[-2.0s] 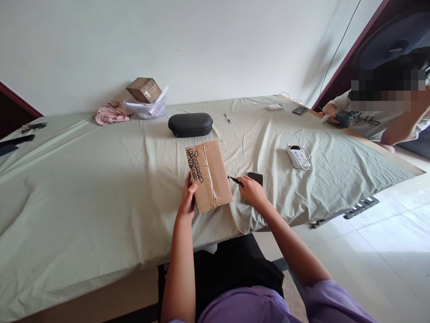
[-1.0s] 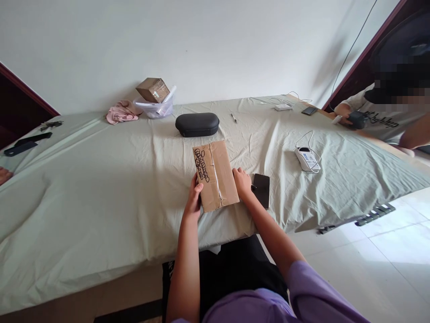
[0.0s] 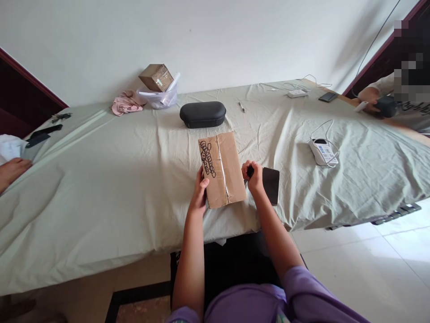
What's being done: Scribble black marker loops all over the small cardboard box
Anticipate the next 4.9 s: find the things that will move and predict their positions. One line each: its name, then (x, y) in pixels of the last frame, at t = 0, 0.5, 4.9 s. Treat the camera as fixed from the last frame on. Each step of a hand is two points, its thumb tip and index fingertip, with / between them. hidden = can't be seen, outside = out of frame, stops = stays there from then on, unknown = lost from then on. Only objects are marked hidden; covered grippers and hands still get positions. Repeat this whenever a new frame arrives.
black smartphone: (271, 186) (271, 186) (275, 167)
right hand: (251, 159)/(247, 173) (238, 175)/(236, 178) (286, 162)/(274, 162)

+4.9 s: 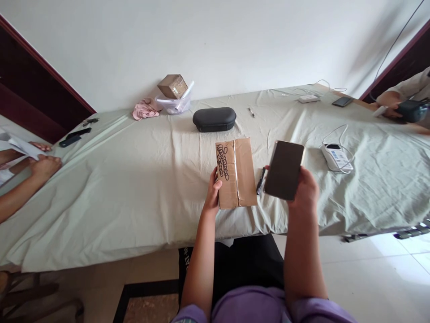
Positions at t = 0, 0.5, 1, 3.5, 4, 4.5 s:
small cardboard box with scribbles: (236, 172) (236, 173) (232, 173) hidden (243, 184) (250, 192)
black smartphone: (284, 170) (285, 177) (285, 182) stops

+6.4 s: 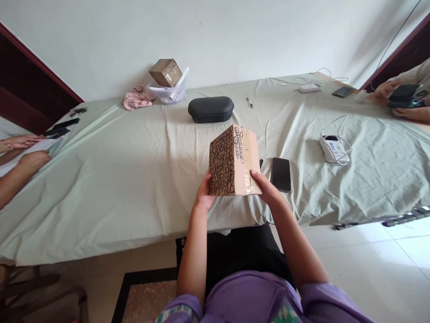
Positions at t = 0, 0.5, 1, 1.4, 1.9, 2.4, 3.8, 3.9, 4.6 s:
black marker: (261, 164) (261, 164) (260, 168) (258, 163) (262, 169) (268, 158) (256, 167) (278, 173) (286, 178)
right hand: (248, 170)/(240, 169) (251, 164)/(244, 158) (261, 171)/(256, 170) (258, 166)/(257, 167) (261, 175)/(258, 159) (257, 158)/(257, 140) (244, 161)/(248, 158) (263, 163)/(266, 162) (283, 182)/(286, 158)

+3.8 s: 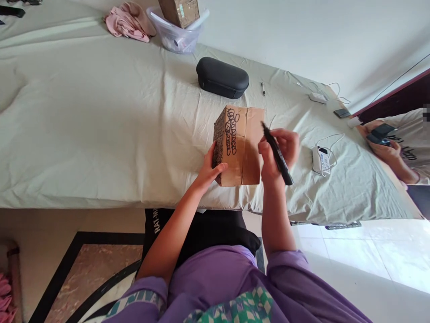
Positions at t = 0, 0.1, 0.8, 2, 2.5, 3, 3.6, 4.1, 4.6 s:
small cardboard box with scribbles: (239, 145) (238, 145) (237, 148) (223, 136) (220, 135) (220, 135) (220, 136) (224, 140) (227, 141)
black marker: (277, 154) (293, 167) (287, 175) (273, 173) (265, 166) (258, 158) (282, 159) (279, 163) (263, 163)
left hand: (226, 162)/(217, 141) (226, 163)/(217, 142) (223, 163)/(218, 144) (206, 150)/(212, 148) (202, 148)/(210, 143) (203, 149)/(211, 145) (202, 150)/(210, 146) (207, 153)/(212, 148) (212, 155)/(214, 148)
right hand: (264, 144)/(268, 142) (279, 152)/(281, 152) (279, 178)/(288, 156) (267, 178)/(269, 171) (263, 173)/(262, 165) (251, 160)/(251, 159) (274, 152)/(268, 155) (271, 147)/(262, 160) (248, 167)/(250, 167)

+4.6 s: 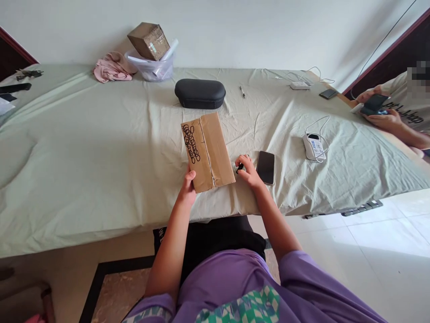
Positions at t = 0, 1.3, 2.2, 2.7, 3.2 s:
small cardboard box with scribbles: (208, 153) (222, 156) hidden hidden (211, 153)
black marker: (240, 167) (250, 173) (250, 173) (250, 173) hidden
black smartphone: (265, 168) (276, 156) (207, 156) (201, 172) (233, 157)
left hand: (194, 169)/(199, 160) (208, 172)/(206, 155) unknown
right hand: (236, 171)/(238, 170) (273, 160)/(272, 153) (228, 134)/(195, 135) (216, 154)/(191, 148) (251, 141)/(222, 137)

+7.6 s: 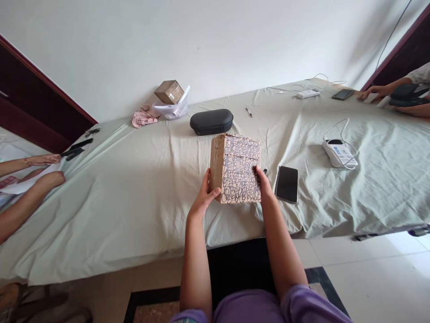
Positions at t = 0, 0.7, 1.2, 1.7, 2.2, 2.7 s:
small cardboard box with scribbles: (236, 169) (224, 173) (230, 180) (229, 177) (222, 167) (225, 179)
left hand: (220, 186)/(210, 166) (219, 202)/(214, 187) unknown
right hand: (254, 165)/(244, 164) (247, 194)/(239, 155) (246, 200)/(235, 164) (245, 198)/(238, 156) (236, 190)/(247, 148) (237, 191)/(241, 160)

